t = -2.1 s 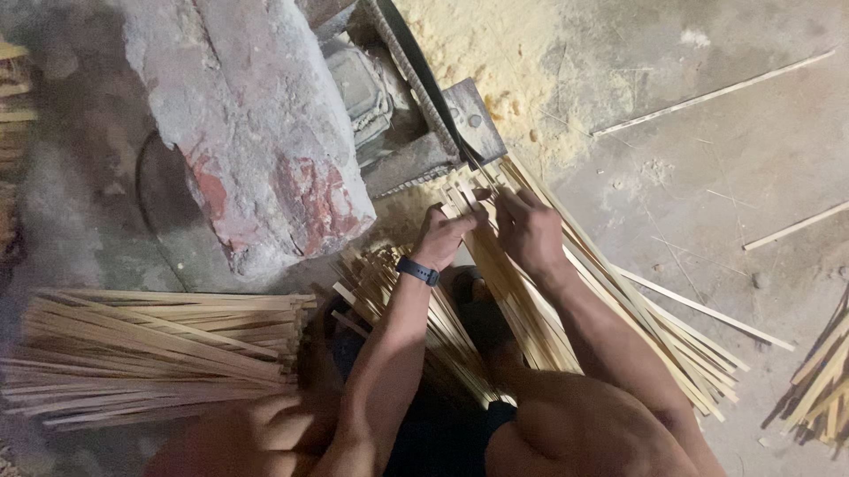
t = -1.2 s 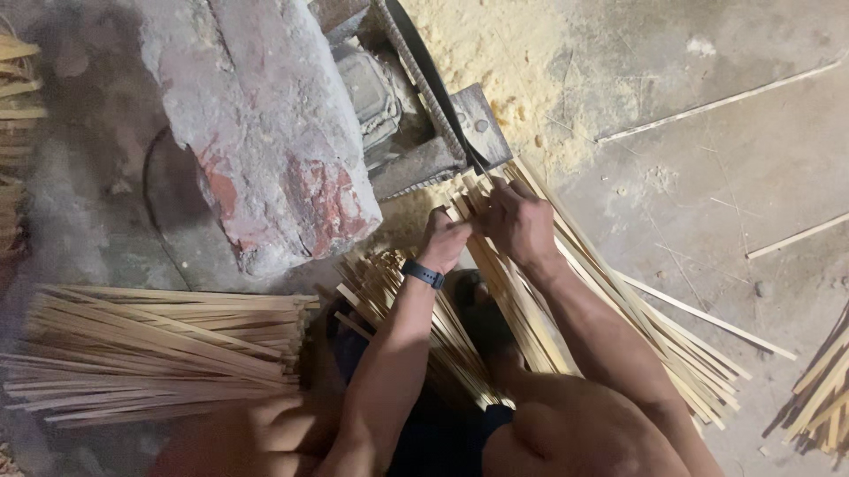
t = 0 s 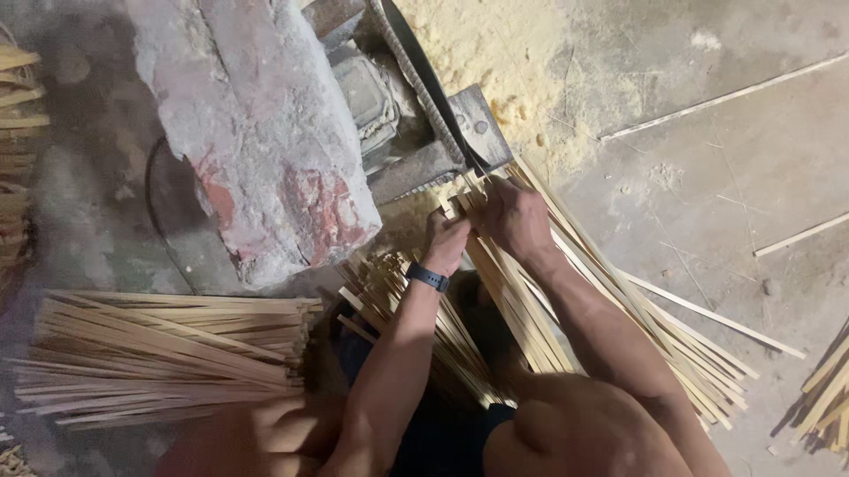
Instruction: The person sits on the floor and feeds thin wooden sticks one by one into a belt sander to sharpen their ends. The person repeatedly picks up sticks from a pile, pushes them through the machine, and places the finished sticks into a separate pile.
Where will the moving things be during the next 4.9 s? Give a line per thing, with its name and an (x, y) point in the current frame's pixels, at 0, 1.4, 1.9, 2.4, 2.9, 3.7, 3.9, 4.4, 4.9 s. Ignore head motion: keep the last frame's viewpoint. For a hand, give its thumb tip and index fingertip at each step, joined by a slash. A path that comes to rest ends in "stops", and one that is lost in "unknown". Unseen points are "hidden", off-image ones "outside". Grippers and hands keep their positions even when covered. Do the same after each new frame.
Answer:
small bundle of wooden sticks: (511, 291) (521, 302) (516, 305) (519, 299) (529, 309) (521, 299) (526, 303) (520, 298) (527, 303)
left hand: (470, 221)/(456, 223) (483, 212)/(483, 208) (489, 205)/(491, 208) (481, 234)/(488, 217) (492, 221)/(491, 209) (479, 213)/(479, 207) (488, 213)/(487, 216) (480, 219)/(485, 197) (491, 223)/(482, 218)
right hand: (493, 199)/(494, 204) (521, 230)/(516, 218) (527, 224)/(522, 216) (505, 206)/(498, 189) (528, 259)/(518, 247) (527, 226)/(523, 222) (526, 260)/(521, 244) (500, 205)/(494, 186) (517, 260)/(512, 248)

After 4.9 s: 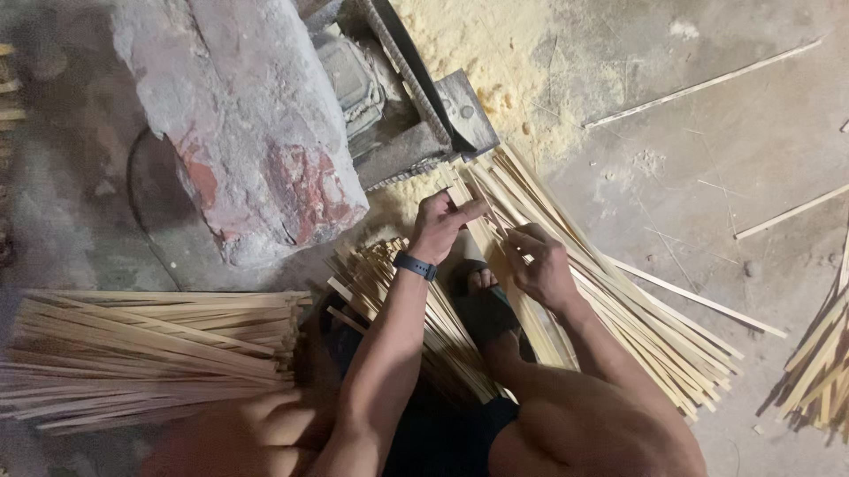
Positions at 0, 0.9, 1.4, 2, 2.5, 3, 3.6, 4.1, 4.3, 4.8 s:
small bundle of wooden sticks: (517, 289) (515, 288) (508, 286) (502, 285) (489, 280) (508, 288) (494, 296) hidden hidden hidden
left hand: (480, 210)/(472, 206) (482, 203)/(480, 193) (470, 203)/(466, 198) (471, 199)/(477, 195) (431, 190)/(438, 186) (473, 198)/(473, 190) (447, 200)/(451, 197) (450, 184)/(452, 181) (441, 187)/(449, 173) (449, 211)/(452, 208)
right hand: (506, 243)/(501, 232) (514, 239)/(507, 223) (488, 189)/(484, 172) (504, 199)/(501, 187) (490, 190)/(486, 183) (508, 239)/(520, 219) (486, 188)/(484, 184) (506, 272)/(497, 266) (503, 282)/(498, 280) (480, 185)/(479, 175)

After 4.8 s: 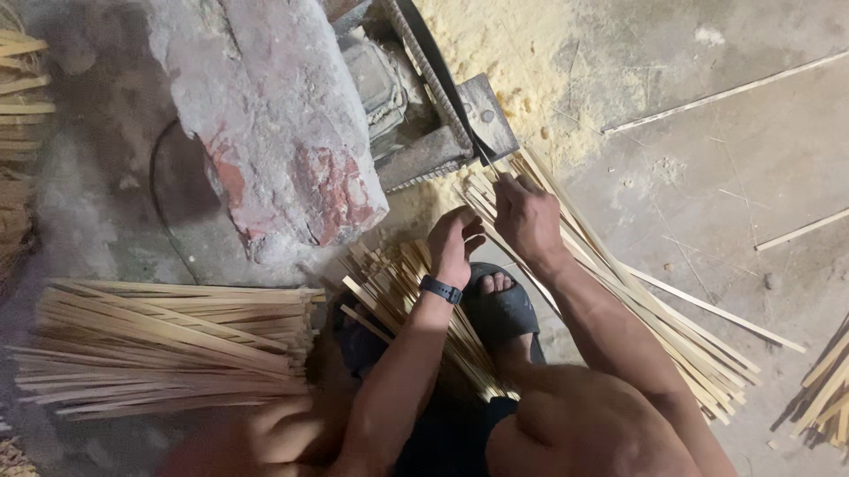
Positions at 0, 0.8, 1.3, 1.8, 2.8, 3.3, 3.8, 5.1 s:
loose bunch of wooden sticks: (616, 291) (600, 304) (611, 326) (706, 246) (696, 252) stops
thick bundle of wooden sticks: hidden hidden hidden hidden hidden (514, 312) (518, 312) outside
left hand: (464, 213)/(467, 210) (514, 246)/(511, 243) (527, 252)/(514, 244) (539, 255)/(533, 245) (462, 237)/(457, 225) (514, 312)/(514, 317) (508, 354)/(512, 339) (491, 335)/(492, 326)
right hand: (497, 188)/(496, 178) (552, 304)/(602, 260) (574, 307)/(594, 295) (699, 239)/(710, 234) (581, 275)/(589, 267) (545, 246)/(554, 236) (557, 248)/(566, 237) (815, 307)/(814, 299)

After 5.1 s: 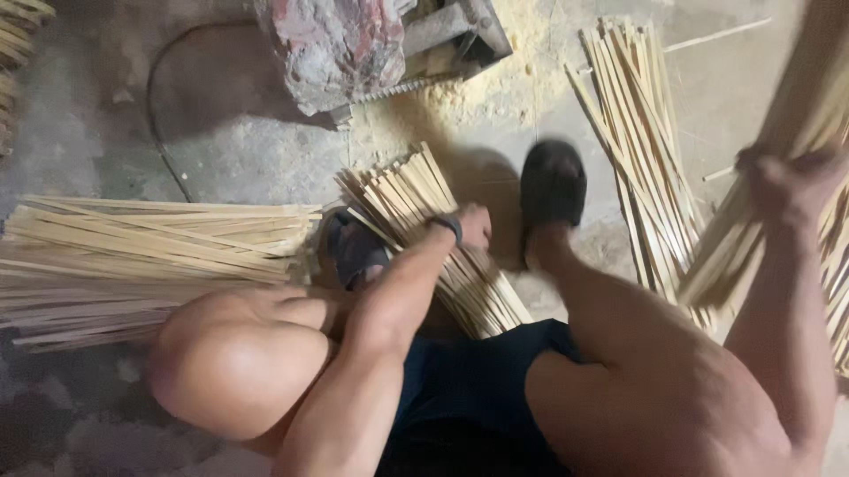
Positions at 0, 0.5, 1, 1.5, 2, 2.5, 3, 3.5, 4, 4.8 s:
thick bundle of wooden sticks: (785, 152) outside outside outside (566, 167) (536, 173) (520, 169) (509, 163) (502, 186) (509, 180)
left hand: (481, 241)/(481, 238) (821, 22)/outside outside outside (550, 78)/(554, 68) (485, 113)/(494, 108) (479, 106)/(483, 102) (478, 94)/(479, 93) (470, 112)/(471, 116) (478, 106)/(482, 108)
right hand: (752, 157)/(751, 153) (581, 102)/(594, 78) (597, 79)/(662, 14) (598, 77)/(638, 39) (562, 177)/(585, 163) (535, 132)/(533, 132) (516, 141)/(525, 130) (527, 119)/(528, 112) (518, 98)/(512, 70) (521, 117)/(523, 99)

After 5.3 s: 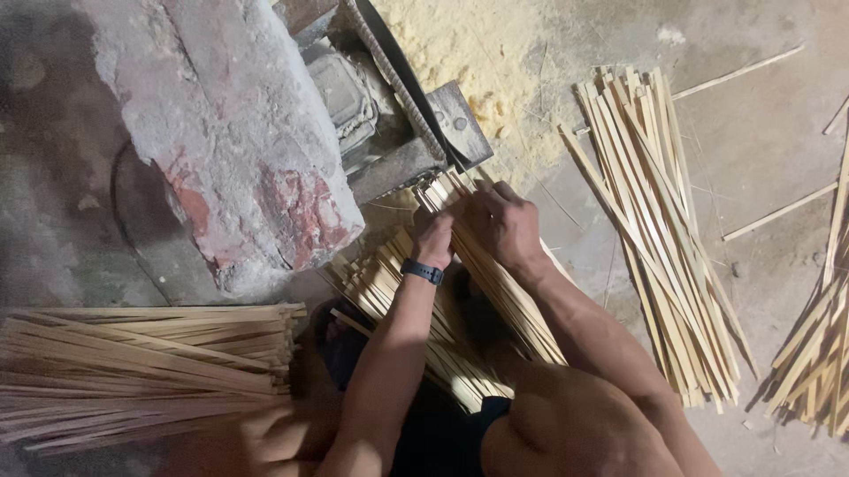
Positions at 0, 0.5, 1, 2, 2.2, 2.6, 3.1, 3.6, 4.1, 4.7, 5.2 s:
left hand: (457, 204)/(461, 197) (470, 208)/(475, 199) (466, 211)/(470, 206) (459, 204)/(468, 198) (468, 207)/(474, 199) (468, 211)/(474, 208) (470, 216)/(473, 208) (466, 215)/(466, 203) (467, 214)/(468, 205) (472, 214)/(476, 204) (465, 210)/(467, 202)
right hand: (473, 202)/(476, 184) (507, 239)/(507, 225) (482, 206)/(482, 191) (472, 200)/(475, 196) (512, 223)/(510, 210) (494, 220)/(495, 209) (523, 240)/(519, 225) (508, 226)/(500, 211) (492, 216)/(492, 212) (512, 247)/(511, 242) (486, 212)/(486, 197)

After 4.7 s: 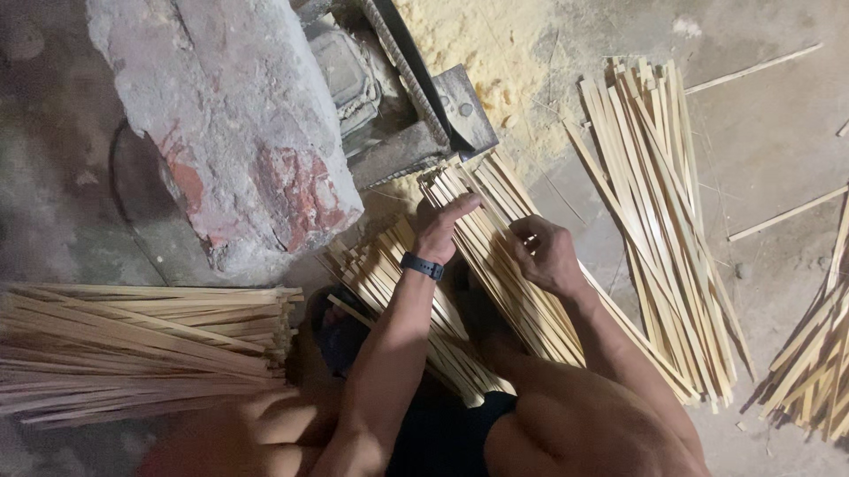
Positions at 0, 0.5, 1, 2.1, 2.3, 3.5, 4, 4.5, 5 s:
left hand: (474, 204)/(478, 194) (466, 200)/(469, 192) (475, 198)/(481, 190) (468, 204)/(471, 197) (466, 203)/(476, 202) (480, 206)/(486, 215) (465, 200)/(470, 193) (475, 203)/(481, 193) (476, 204)/(475, 198)
right hand: (512, 238)/(512, 233) (488, 201)/(488, 186) (521, 230)/(523, 211) (498, 201)/(495, 189) (480, 188)/(478, 175) (513, 237)/(516, 222) (486, 196)/(484, 197) (513, 216)/(509, 207) (516, 213)/(512, 197)

